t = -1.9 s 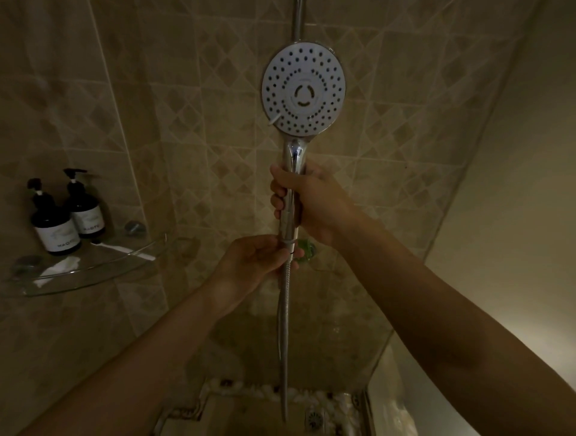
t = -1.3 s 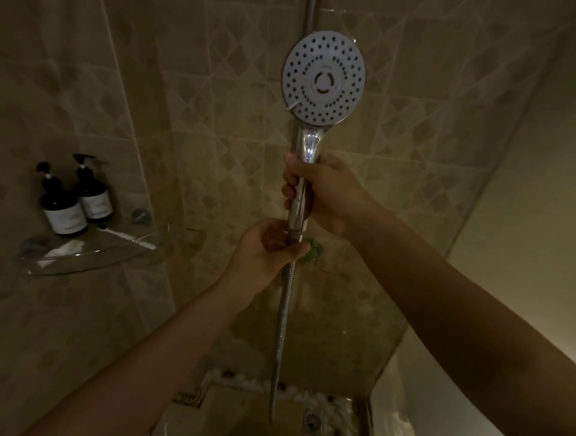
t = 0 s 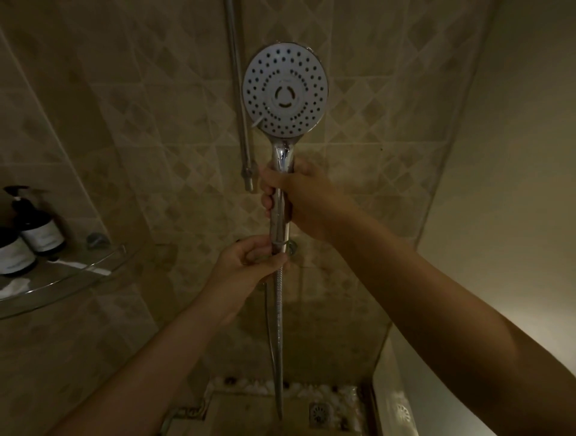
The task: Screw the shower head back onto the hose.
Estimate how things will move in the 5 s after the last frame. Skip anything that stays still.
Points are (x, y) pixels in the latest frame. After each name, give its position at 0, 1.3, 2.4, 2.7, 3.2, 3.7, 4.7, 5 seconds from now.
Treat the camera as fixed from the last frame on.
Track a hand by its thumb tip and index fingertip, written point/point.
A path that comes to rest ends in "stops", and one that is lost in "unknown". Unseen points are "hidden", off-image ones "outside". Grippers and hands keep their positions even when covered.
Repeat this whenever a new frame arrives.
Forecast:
chrome handheld shower head: (284, 126) (270, 124) (271, 138) (271, 141) (266, 146) (278, 147) (280, 151) (282, 152)
flexible metal shower hose: (279, 342) (269, 350) (264, 370) (273, 370) (274, 366) (270, 358) (279, 358) (277, 359)
left hand: (287, 256)/(283, 241) (271, 261)/(278, 249) (282, 270)/(268, 269) (269, 273)/(286, 267) (279, 282)/(260, 286) (289, 273)/(261, 272) (283, 283)/(268, 280) (287, 286)/(284, 270)
right hand: (260, 176)/(269, 184) (246, 172)/(253, 173) (243, 180)/(251, 184) (247, 183)/(255, 192) (242, 186)/(250, 194) (253, 185)/(262, 193) (258, 190)/(263, 192) (257, 192)/(264, 195)

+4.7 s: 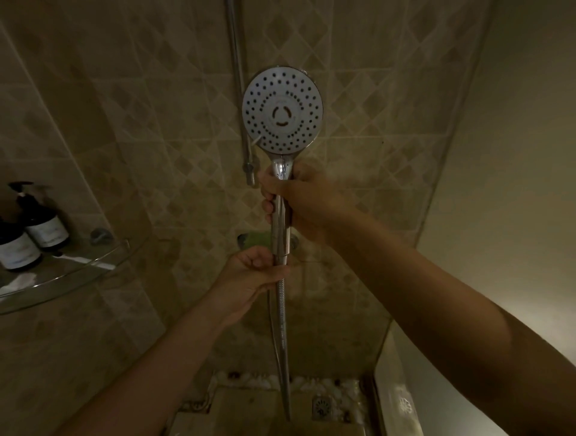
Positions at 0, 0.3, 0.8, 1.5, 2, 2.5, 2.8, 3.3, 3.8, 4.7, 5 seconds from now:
chrome handheld shower head: (283, 142) (284, 143) (273, 140) (267, 142) (271, 146) (277, 148) (279, 149) (290, 148) (301, 167) (310, 204) (311, 245)
flexible metal shower hose: (284, 346) (281, 348) (283, 359) (275, 358) (276, 363) (274, 366) (279, 364) (282, 358) (283, 363) (291, 371) (284, 375)
left hand: (286, 273)/(272, 271) (290, 276)/(287, 261) (278, 276)/(299, 271) (285, 281)/(284, 261) (276, 276)/(297, 275) (276, 285)/(285, 274) (286, 286)/(285, 272) (290, 267)/(273, 266) (299, 272)/(282, 274) (301, 292)/(309, 285) (308, 321)/(302, 310)
right hand: (261, 182)/(266, 183) (260, 183)/(267, 186) (248, 181)/(258, 186) (245, 181)/(255, 187) (247, 185)/(257, 191) (251, 186)/(261, 193) (254, 186)/(263, 194) (264, 180)/(270, 186) (276, 191)/(281, 197) (284, 208)/(288, 238) (286, 261)/(292, 273)

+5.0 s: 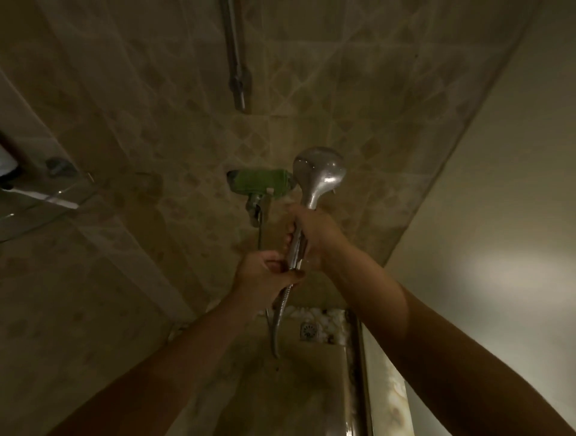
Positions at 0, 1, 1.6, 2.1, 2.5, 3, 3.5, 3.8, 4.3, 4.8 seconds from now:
chrome handheld shower head: (313, 191) (290, 265) (302, 272) (303, 258) (308, 217) (308, 116) (324, 64) outside outside outside
flexible metal shower hose: (275, 333) (257, 334) (273, 338) (271, 339) (239, 337) (265, 356) (286, 324) (233, 290) (179, 169) outside
left hand: (303, 277)/(298, 265) (259, 208)/(259, 228) (261, 214)/(253, 229) (272, 234)/(268, 239) (279, 243)/(283, 268) (295, 209)/(299, 203) (304, 179)/(293, 162) (255, 153)/(263, 108) (214, 6)/outside outside
right hand: (282, 208)/(289, 224) (273, 281)/(276, 282) (281, 289)/(287, 291) (281, 275)/(285, 278) (278, 232)/(286, 239) (277, 144)/(280, 154) (294, 133)/(297, 101) (212, 84)/(235, 51) outside outside

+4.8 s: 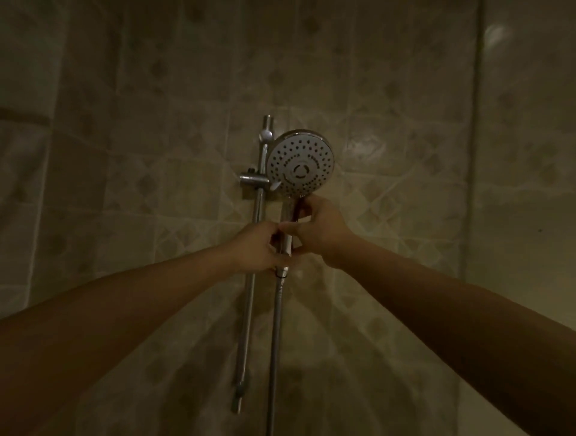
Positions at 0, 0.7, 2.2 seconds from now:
chrome handheld shower head: (296, 189) (314, 85) (295, 122)
flexible metal shower hose: (275, 360) (287, 261) (280, 275)
left hand: (296, 262)/(298, 244) (308, 155)/(303, 140) (290, 178)/(287, 168)
right hand: (280, 224)/(290, 209) (297, 121)/(308, 103) (285, 157)/(292, 149)

